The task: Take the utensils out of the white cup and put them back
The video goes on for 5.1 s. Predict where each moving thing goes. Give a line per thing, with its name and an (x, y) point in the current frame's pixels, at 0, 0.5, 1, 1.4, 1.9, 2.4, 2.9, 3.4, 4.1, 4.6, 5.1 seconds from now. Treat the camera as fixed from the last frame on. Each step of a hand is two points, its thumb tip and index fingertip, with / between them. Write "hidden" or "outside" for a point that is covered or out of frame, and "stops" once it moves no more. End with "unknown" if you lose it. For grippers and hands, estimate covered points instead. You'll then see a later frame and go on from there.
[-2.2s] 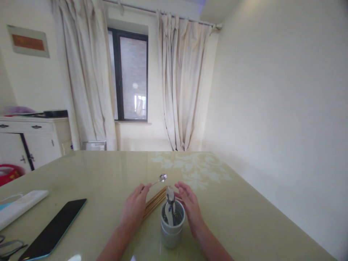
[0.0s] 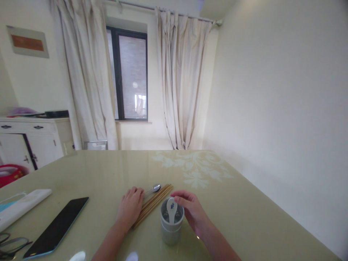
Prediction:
white ceramic soup spoon: (172, 209) (173, 212) (191, 184) (171, 194) (165, 193) (141, 187) (141, 187) stops
left hand: (142, 192)/(143, 194) (164, 195)/(176, 200) (161, 194)/(174, 201) (163, 200)/(168, 192) (156, 197)/(161, 197) (135, 191)/(137, 192) (135, 191)/(137, 193) (135, 192)/(138, 193) (136, 192)/(141, 190) (155, 202)/(158, 205) (154, 207)/(156, 208)
right hand: (173, 198)/(173, 196) (172, 201)/(172, 201) (196, 181)/(199, 183) (177, 193)/(179, 193) (175, 195)/(176, 196) (175, 193)/(176, 197) (175, 193)/(176, 197) (176, 194)/(176, 196) (176, 193)/(176, 196) (187, 183)/(193, 195) (186, 184)/(192, 195)

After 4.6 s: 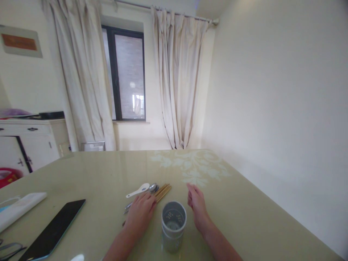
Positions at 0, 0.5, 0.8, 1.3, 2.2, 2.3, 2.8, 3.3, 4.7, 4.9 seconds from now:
wooden chopstick: hidden (162, 199) (167, 202) (172, 198) (166, 197) stops
left hand: (154, 202)/(156, 205) (153, 207)/(155, 208) (155, 213)/(158, 215) (164, 202)/(165, 207) (151, 205)/(151, 208) (153, 204)/(153, 208) (162, 203)/(163, 207) (165, 198)/(166, 202) (163, 203)/(164, 207) (161, 199)/(164, 203)
right hand: (186, 183)/(191, 194) (184, 184)/(190, 195) (181, 184)/(182, 196) (172, 192)/(169, 197) (180, 186)/(177, 191) (182, 184)/(180, 190) (174, 190)/(174, 199) (178, 187)/(176, 189) (172, 193)/(170, 201) (182, 184)/(178, 189)

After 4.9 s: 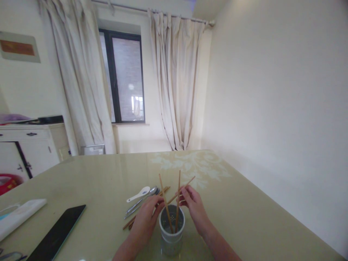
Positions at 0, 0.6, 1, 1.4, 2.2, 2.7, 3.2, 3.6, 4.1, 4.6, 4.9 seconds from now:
metal spoon: (142, 203) (142, 203) (142, 203) (142, 203) (142, 203) (142, 203) (142, 203) (142, 203) (142, 203) (142, 203) (152, 194)
wooden chopstick: (175, 196) (190, 195) (180, 202) stops
wooden chopstick: hidden hidden (161, 200) (173, 199) (189, 192) (182, 204) stops
wooden chopstick: hidden hidden hidden hidden hidden (161, 199) (177, 194) (207, 189) (179, 208) stops
wooden chopstick: hidden hidden hidden hidden hidden hidden (131, 224) (156, 198) (159, 194) (182, 192) (213, 184)
left hand: (162, 203)/(165, 206) (149, 208)/(151, 209) (150, 209)/(151, 211) (166, 206)/(165, 212) (147, 206)/(148, 209) (151, 207)/(153, 210) (161, 202)/(163, 208) (146, 206)/(148, 207) (150, 201)/(152, 204) (157, 199)/(159, 204) (142, 204)/(144, 204)
right hand: (182, 187)/(179, 192) (197, 182)/(191, 182) (186, 185)/(184, 191) (177, 191)/(174, 197) (194, 186)/(190, 184) (192, 182)/(190, 190) (186, 184)/(184, 189) (217, 176)/(211, 173) (195, 181)/(194, 181) (194, 181)/(191, 184) (226, 174)/(224, 172)

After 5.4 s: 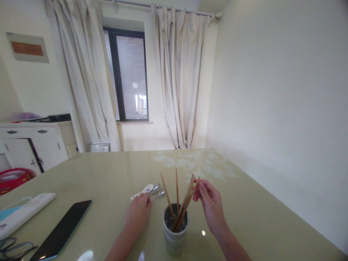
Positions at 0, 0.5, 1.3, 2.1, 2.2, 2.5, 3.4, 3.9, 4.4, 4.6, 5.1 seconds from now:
metal spoon: (156, 196) (173, 197) (209, 212) (197, 203) (193, 204) (188, 204) (193, 207) (192, 207) (205, 204) (209, 203) (190, 197)
wooden chopstick: (167, 196) (167, 196) (167, 196) (176, 194) (178, 195) (175, 197) (174, 198) (173, 198) (171, 203) stops
wooden chopstick: (177, 192) (177, 192) (177, 192) (177, 192) (177, 192) (176, 195) (175, 198) (176, 199) (173, 201) stops
wooden chopstick: (184, 202) (184, 202) (184, 202) (188, 199) (184, 200) (184, 201) (179, 201) (179, 205) (176, 204) stops
wooden chopstick: (186, 202) (186, 202) (186, 202) (191, 203) (187, 203) (186, 203) (182, 204) (183, 203) (179, 205) stops
wooden chopstick: (183, 207) (183, 207) (183, 207) (190, 205) (187, 206) (185, 206) (183, 206) (183, 207) (179, 208) stops
wooden chopstick: (189, 202) (188, 204) (188, 204) (193, 203) (189, 205) (187, 204) (184, 204) (185, 204) (181, 206) stops
left hand: (148, 202)/(150, 204) (167, 202)/(167, 205) (168, 199)/(166, 201) (174, 203)/(175, 201) (174, 204)/(176, 201) (176, 208)/(179, 198) (180, 209)/(182, 203) (180, 210)/(181, 200) (178, 208)/(176, 203) (177, 209)/(175, 201) (179, 209)/(180, 203)
right hand: (200, 182)/(194, 184) (181, 192)/(181, 188) (201, 179)/(198, 181) (188, 190)/(191, 197) (184, 193)/(186, 194) (183, 193)/(179, 188) (180, 196)/(184, 200) (181, 194)/(182, 201) unknown

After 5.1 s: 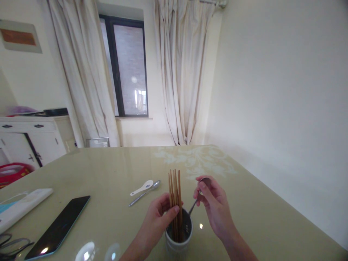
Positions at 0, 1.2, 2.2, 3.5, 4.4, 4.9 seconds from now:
white ceramic soup spoon: (143, 188) (143, 188) (146, 187) (147, 180) (192, 197) (226, 175)
metal spoon: (197, 199) (232, 167) stops
metal spoon: (145, 193) (159, 198) (203, 198) (171, 212) (170, 205) (169, 209)
wooden chopstick: (171, 199) (171, 190) stops
wooden chopstick: (173, 199) (174, 191) stops
left hand: (180, 206)/(181, 200) (156, 197)/(158, 200) (139, 192)/(141, 190) (146, 186)/(148, 179) (177, 237)/(183, 214) (165, 216)/(168, 200)
right hand: (200, 182)/(197, 180) (178, 191)/(178, 199) (210, 179)/(208, 179) (180, 202)/(180, 197) (200, 192)/(193, 189) (192, 192)/(189, 190)

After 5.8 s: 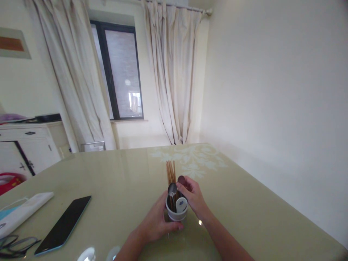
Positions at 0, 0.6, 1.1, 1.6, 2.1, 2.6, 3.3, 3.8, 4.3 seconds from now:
white utensil cup: (177, 212) (186, 184) (211, 172) (211, 173) (211, 173) (211, 173) (211, 173) (211, 172) (173, 193)
left hand: (183, 226)/(178, 191) (171, 210)/(170, 187) (171, 206)/(171, 190) (175, 214)/(182, 197) (176, 215)/(182, 206) (175, 211)/(180, 204) (171, 209)/(177, 204) (163, 197)/(159, 205) (159, 185)/(159, 189)
right hand: (176, 182)/(178, 187) (180, 184)/(185, 174) (206, 167)/(222, 164) (157, 212)/(158, 207) (159, 207)/(161, 206) (159, 206)/(161, 205) (162, 194)/(161, 191) (205, 164)/(220, 164) (166, 198)/(171, 181)

